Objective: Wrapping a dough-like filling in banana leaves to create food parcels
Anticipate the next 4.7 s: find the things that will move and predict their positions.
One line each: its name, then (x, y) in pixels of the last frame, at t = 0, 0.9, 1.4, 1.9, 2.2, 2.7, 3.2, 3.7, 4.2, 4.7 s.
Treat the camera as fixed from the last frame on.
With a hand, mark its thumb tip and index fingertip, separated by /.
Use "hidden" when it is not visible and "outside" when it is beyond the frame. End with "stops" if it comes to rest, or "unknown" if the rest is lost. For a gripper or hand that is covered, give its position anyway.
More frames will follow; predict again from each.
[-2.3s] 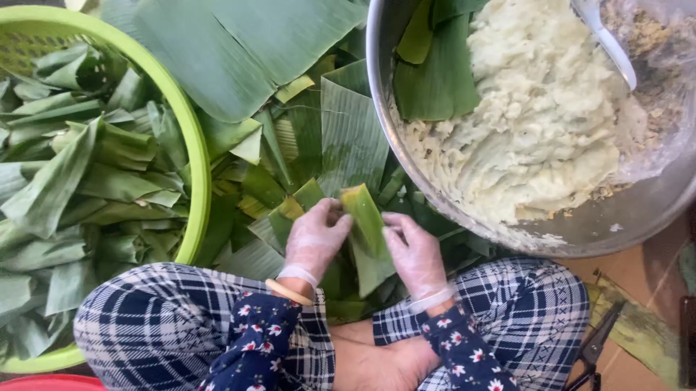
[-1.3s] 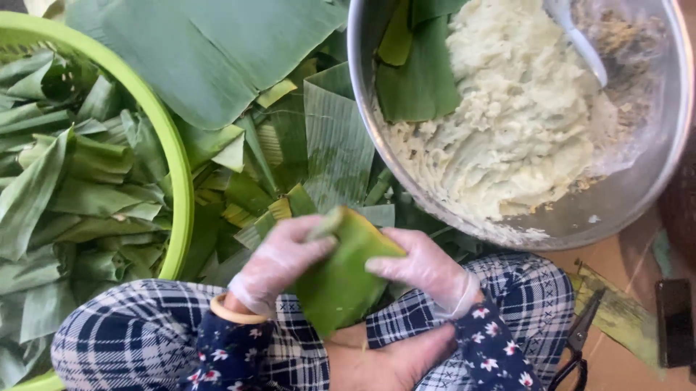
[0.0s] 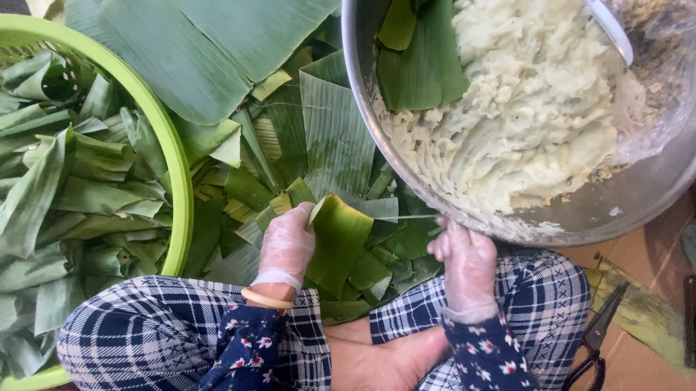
yellow-edged banana leaf piece: (337, 241) (360, 204) stops
thin banana leaf strip: (405, 217) (457, 239) (478, 221) hidden hidden hidden hidden hidden hidden hidden
lump of pale dough: hidden hidden hidden hidden hidden hidden (501, 193) (494, 164) (497, 142) (514, 129)
left hand: (308, 221)/(321, 207) (322, 217)/(315, 179) (484, 249)/(493, 261) (168, 101)/(169, 80) (324, 155)/(327, 140) (377, 189)/(388, 175) (519, 165)/(526, 143) (516, 155)/(514, 131) (524, 151)/(508, 124) (526, 96)/(524, 93)
right hand: (454, 217)/(439, 221) (437, 139)/(440, 129) (476, 153)/(473, 130) (448, 155)/(446, 142) (439, 171)/(429, 171) (484, 195)/(476, 198) (492, 203)/(502, 168) (593, 134)/(570, 142) (645, 84)/(638, 75) (684, 88)/(681, 76)

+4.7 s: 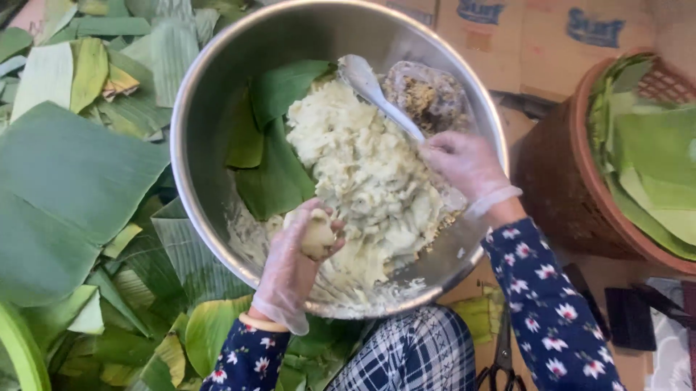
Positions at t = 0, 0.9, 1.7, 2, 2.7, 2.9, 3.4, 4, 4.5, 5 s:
lump of pale dough: (314, 232) (316, 234) (306, 228) (310, 228) (308, 238) (309, 259) (313, 252) (320, 246) (313, 249) (315, 249)
left hand: (307, 208)/(316, 199) (278, 210)/(315, 203) (267, 212)/(289, 193) (276, 209)/(298, 192) (285, 223)/(290, 195) (302, 221)/(307, 196) (310, 245)/(298, 199) (289, 225)/(304, 199) (309, 243)/(304, 199) (295, 220)/(306, 199)
right hand: (426, 160)/(425, 149) (357, 209)/(346, 196) (351, 273)/(358, 272) (354, 299)/(350, 299) (280, 249)/(279, 212) (294, 261)/(286, 225) (300, 260)/(327, 201) (320, 261)/(314, 225) (312, 264)/(302, 213) (314, 245)/(307, 220)

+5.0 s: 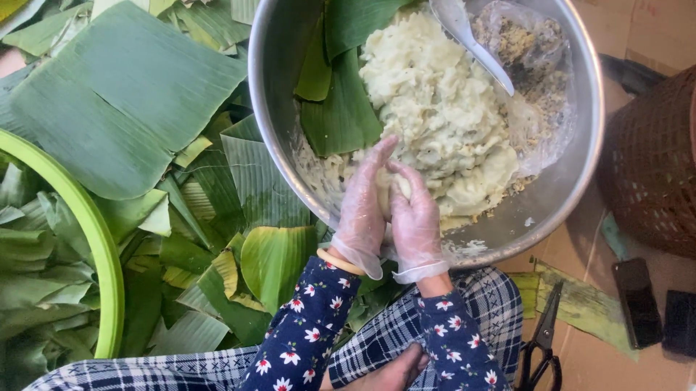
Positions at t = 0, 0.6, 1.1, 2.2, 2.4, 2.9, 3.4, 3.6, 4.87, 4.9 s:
lump of pale dough: (393, 189) (391, 193) (394, 193) (391, 194) (392, 194) (386, 198) (387, 190) (380, 181) (366, 172) (365, 173)
left hand: (385, 152)/(395, 135) (382, 153)/(393, 137) (385, 163)/(393, 141) (382, 166)/(388, 137) (383, 167)/(389, 139) (384, 166)/(392, 143) (386, 184)/(384, 137) (379, 171)/(377, 134) (362, 147)/(356, 136) (361, 147)/(356, 135)
right hand: (389, 185)/(388, 159) (392, 190)/(388, 161) (392, 188)/(387, 162) (392, 188)/(388, 164) (392, 186)/(388, 162) (398, 183)/(390, 165) (394, 170)/(399, 150) (385, 183)/(387, 170) stops

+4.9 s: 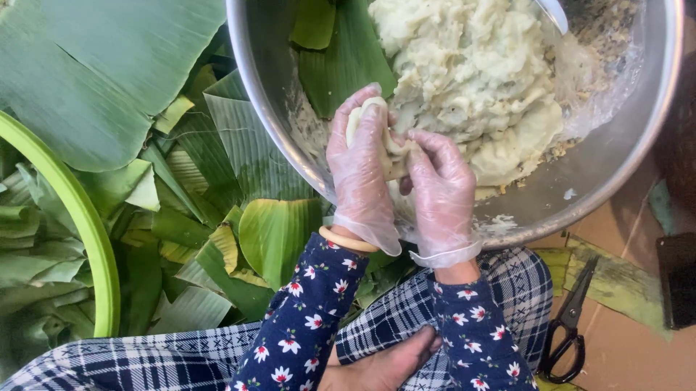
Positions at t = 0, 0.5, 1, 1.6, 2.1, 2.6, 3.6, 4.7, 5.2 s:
yellow-edged banana leaf piece: (277, 239) (277, 239) (277, 239) (277, 239) (277, 239) (277, 239) (277, 239) (262, 251) (234, 252)
lump of pale dough: (380, 137) (388, 140) (392, 140) (394, 139) (394, 139) (394, 145) (401, 136) (291, 250) (285, 262)
left hand: (375, 104)/(369, 90) (385, 109)/(385, 90) (394, 120)/(395, 92) (397, 121)/(397, 92) (394, 120)/(395, 92) (391, 141)/(394, 103) (398, 107)/(407, 78) (255, 251)/(243, 241) (194, 254)/(234, 222)
right hand: (410, 148)/(410, 132) (416, 144)/(411, 129) (414, 150)/(408, 132) (414, 146)/(409, 131) (413, 145)/(408, 131) (419, 142)/(414, 118) (441, 136)/(443, 99) (293, 237)/(295, 219) (257, 276)/(262, 228)

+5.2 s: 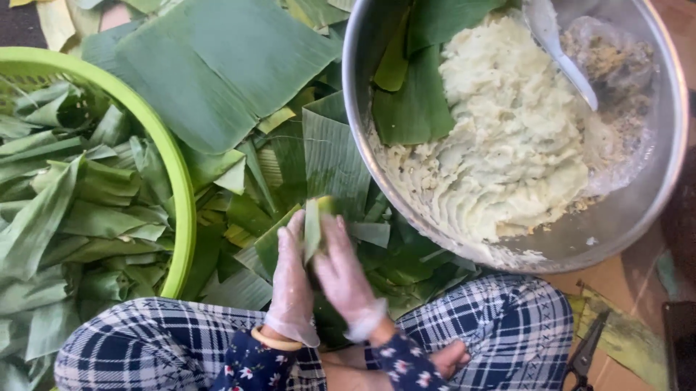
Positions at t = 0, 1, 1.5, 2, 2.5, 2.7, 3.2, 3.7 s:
yellow-edged banana leaf piece: (318, 234) (352, 268) (331, 235) (330, 246) (331, 247) (329, 255) (317, 255) (320, 264)
lump of pale dough: (345, 254) (337, 272) hidden hidden hidden hidden hidden hidden
left hand: (285, 231)/(313, 212) (318, 233)/(340, 258) (301, 238)/(322, 232) (322, 237)/(332, 230) (316, 243)/(328, 235) (324, 245)/(333, 232) (313, 237)/(327, 251) (321, 246)/(336, 262)
right hand: (328, 259)/(341, 218) (393, 218)/(386, 202) (314, 275)/(316, 243) (333, 270)/(343, 243) (338, 272)/(335, 257) (339, 271)/(331, 257) (324, 274)/(323, 259) (334, 282)/(338, 267)

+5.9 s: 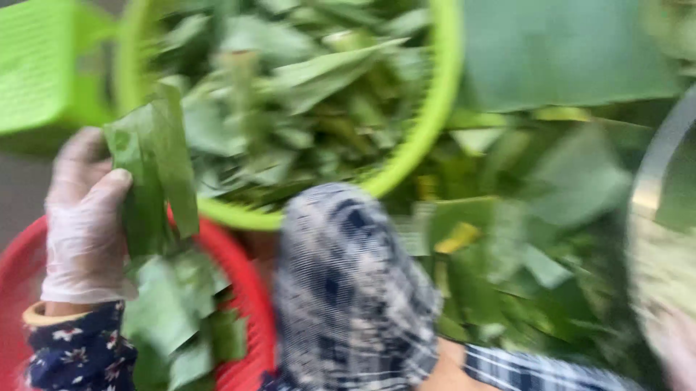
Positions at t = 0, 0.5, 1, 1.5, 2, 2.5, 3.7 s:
dark green banana leaf piece: outside outside outside outside outside (576, 302) (564, 270)
left hand: (122, 188)/(105, 133) (566, 234)/(616, 184) outside outside outside (636, 307)/outside (540, 258)/(539, 242)

